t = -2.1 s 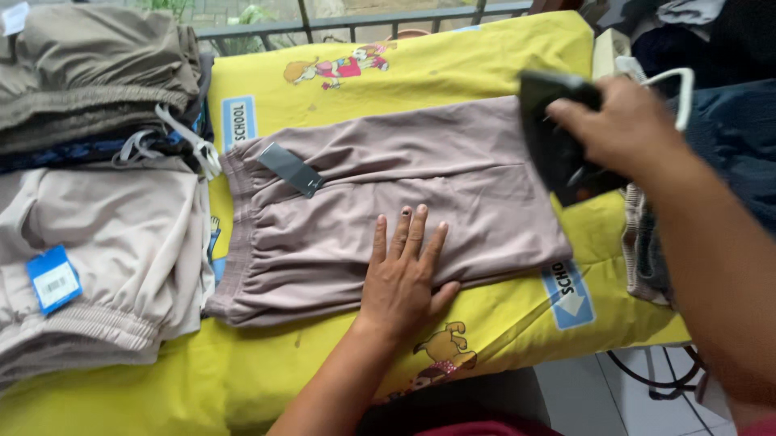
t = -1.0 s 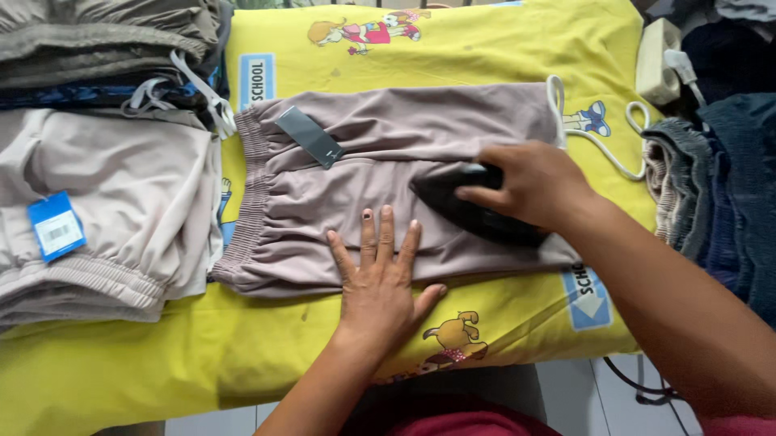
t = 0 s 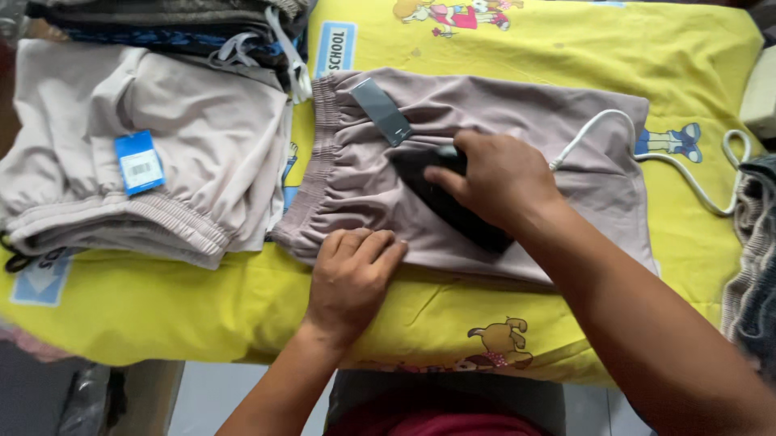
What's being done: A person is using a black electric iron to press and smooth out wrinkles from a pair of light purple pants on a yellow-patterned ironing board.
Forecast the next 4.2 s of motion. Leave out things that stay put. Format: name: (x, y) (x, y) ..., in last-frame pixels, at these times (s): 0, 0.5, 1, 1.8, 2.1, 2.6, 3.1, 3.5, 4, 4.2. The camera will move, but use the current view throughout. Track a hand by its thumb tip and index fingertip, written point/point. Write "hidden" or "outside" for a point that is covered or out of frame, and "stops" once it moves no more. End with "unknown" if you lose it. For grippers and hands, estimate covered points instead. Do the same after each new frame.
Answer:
black electric iron: (451, 194) (452, 208) (379, 187) (361, 217) (387, 251) (322, 243) (326, 203) (399, 232) (604, 230) (613, 212)
left hand: (401, 250)/(403, 247) (363, 257)/(366, 254) (348, 259)/(353, 255) (319, 263)/(330, 262) (294, 259)/(319, 248) (257, 280)/(224, 246) (332, 249)/(291, 197) (331, 258)/(312, 212) (538, 255)/(518, 177) (533, 263)/(513, 177)
right hand: (432, 174)/(462, 157) (433, 186)/(463, 175) (357, 171)/(382, 148) (341, 202)/(371, 178) (372, 245)/(408, 227) (301, 235)/(340, 215) (304, 179)/(333, 161) (381, 216)/(408, 200) (599, 200)/(641, 193) (604, 184)/(646, 186)

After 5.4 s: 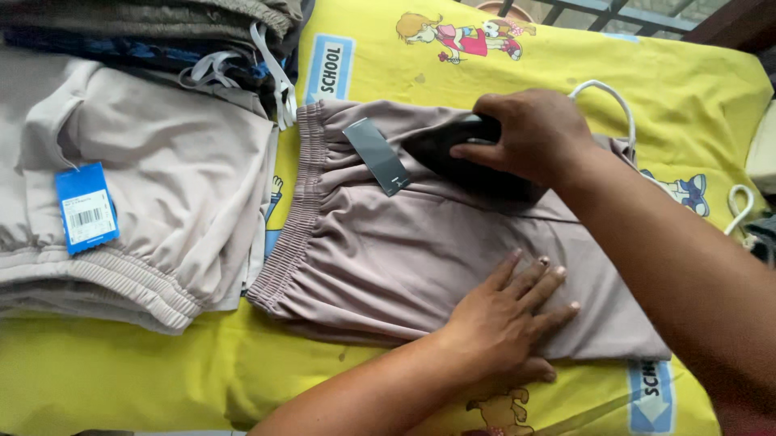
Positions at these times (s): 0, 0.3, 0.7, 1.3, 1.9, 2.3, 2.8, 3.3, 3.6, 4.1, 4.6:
black electric iron: (470, 157) (450, 157) (381, 133) (346, 124) (608, 174) (683, 216) (715, 210) (749, 219) stops
light purple pants with dark tag: (455, 236) (455, 236) (455, 236) (455, 236) (455, 236) (455, 236) (455, 236) (455, 236) (480, 238) (477, 239) (560, 88)
left hand: (555, 379)/(578, 307) (556, 379)/(578, 306) (556, 378)/(580, 306) (558, 381)/(573, 307) (553, 380)/(583, 317) (524, 367)/(545, 326) (474, 350)/(482, 336) (467, 342)/(416, 281) (473, 318)/(449, 285) (445, 327)/(434, 316) (350, 64)/(344, 30)
right hand: (454, 152)/(500, 131) (441, 157)/(477, 138) (378, 135)/(417, 107) (330, 118)/(364, 96) (582, 141)/(636, 149) (669, 165)/(713, 182) (700, 157)/(754, 174) (495, 149)/(506, 113) (498, 151)/(510, 156) (486, 154)/(493, 144) outside

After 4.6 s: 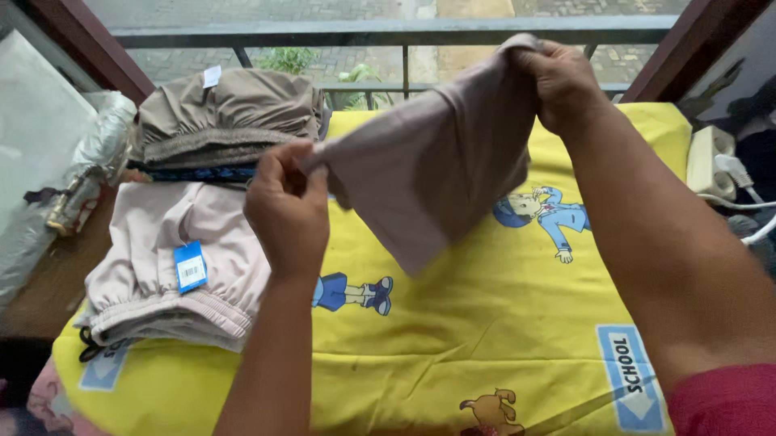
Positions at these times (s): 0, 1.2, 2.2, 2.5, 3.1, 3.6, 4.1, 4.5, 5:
black electric iron: (652, 223) (652, 223) (652, 223) (652, 223) (562, 284) (545, 296) (545, 307) (550, 313) (444, 304)
light purple pants with dark tag: (430, 157) (448, 273) (450, 264) stops
left hand: (317, 165)/(309, 152) (369, 231)/(364, 226) (441, 266)/(414, 225) (492, 298)/(466, 232) (494, 323)/(466, 252) (491, 320)/(460, 254) (489, 320)/(457, 246) (470, 296)/(441, 244) (408, 293)/(380, 260)
right hand: (510, 51)/(508, 50) (499, 234)/(525, 223) (472, 248)/(491, 218) (583, 193)/(617, 164) (568, 256)/(576, 219) (539, 274)/(553, 237) (546, 287)/(561, 245) (548, 294)/(553, 249) (444, 290)/(442, 242)

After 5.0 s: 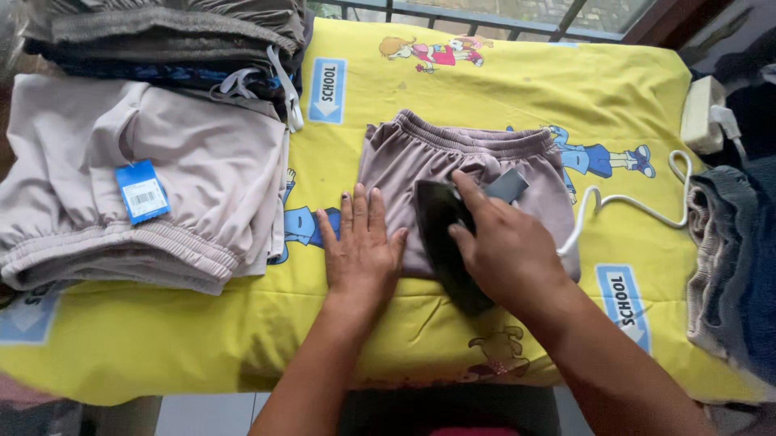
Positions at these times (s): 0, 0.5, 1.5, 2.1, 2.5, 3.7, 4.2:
black electric iron: (456, 242) (432, 206) (398, 271) (580, 249) (490, 155) (572, 249) (462, 265)
left hand: (407, 231)/(376, 194) (403, 233)/(370, 191) (350, 232)/(362, 172) (436, 240)/(421, 188) (469, 235)/(419, 167) (391, 198)/(348, 155) (352, 238)/(320, 193)
right hand: (458, 228)/(457, 174) (425, 183)/(431, 133) (394, 261)/(361, 233) (597, 236)/(616, 186) (483, 157)/(484, 125) (577, 208)/(592, 197) (464, 269)/(443, 230)

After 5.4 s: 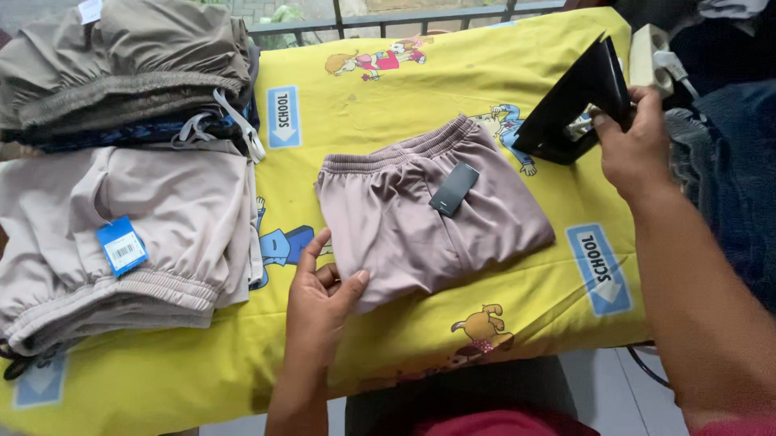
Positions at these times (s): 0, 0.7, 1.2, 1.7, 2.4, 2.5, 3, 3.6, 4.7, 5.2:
black electric iron: (577, 107) (596, 107) stops
light purple pants with dark tag: (430, 212) (423, 215) (371, 179) (368, 192) (442, 190) (452, 185) (439, 182) (188, 149) (150, 229) (133, 230)
left hand: (365, 274)/(330, 233) (352, 175)/(309, 145) (310, 221)/(287, 213) (326, 177)/(283, 171) (353, 169)/(329, 160) (375, 168)/(334, 177) (357, 167)/(350, 163) (31, 130)/(19, 111) (113, 197)/(56, 175) (155, 213)/(86, 199)
right hand: (596, 113)/(619, 96) (502, 207)/(519, 199) (434, 84)/(432, 78) (420, 230)/(447, 220) (509, 179)/(548, 143) (499, 199)/(552, 162) (473, 212)/(496, 173) (270, 149)/(267, 83) (154, 242)/(172, 189) (202, 265)/(201, 210)

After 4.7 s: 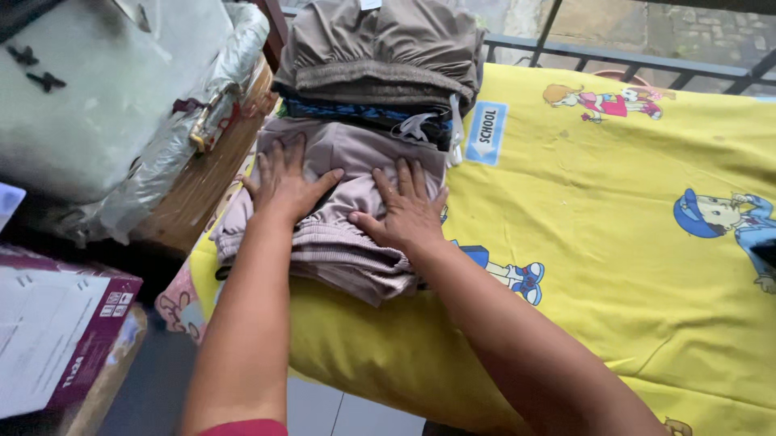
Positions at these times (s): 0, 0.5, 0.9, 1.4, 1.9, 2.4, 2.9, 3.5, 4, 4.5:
light purple pants with dark tag: (339, 200) (335, 199) (323, 202) stops
dark blue shorts: outside outside outside outside hidden outside (662, 309) (600, 297) (651, 244) (603, 243)
left hand: (340, 169)/(301, 135) (368, 195)/(315, 162) (458, 209)/(435, 150) (683, 342)/(660, 276) (714, 316)/(714, 296) (598, 249)/(594, 241) (481, 234)/(466, 223) (445, 203)/(438, 192) (467, 171)/(468, 154) (458, 256)/(429, 221)
right hand: (353, 217)/(375, 174) (388, 254)/(397, 202) (541, 278)/(559, 229) outside outside (671, 334)/(654, 297) (721, 292)/(747, 294) (686, 220)/(669, 186) outside/(768, 122) outside

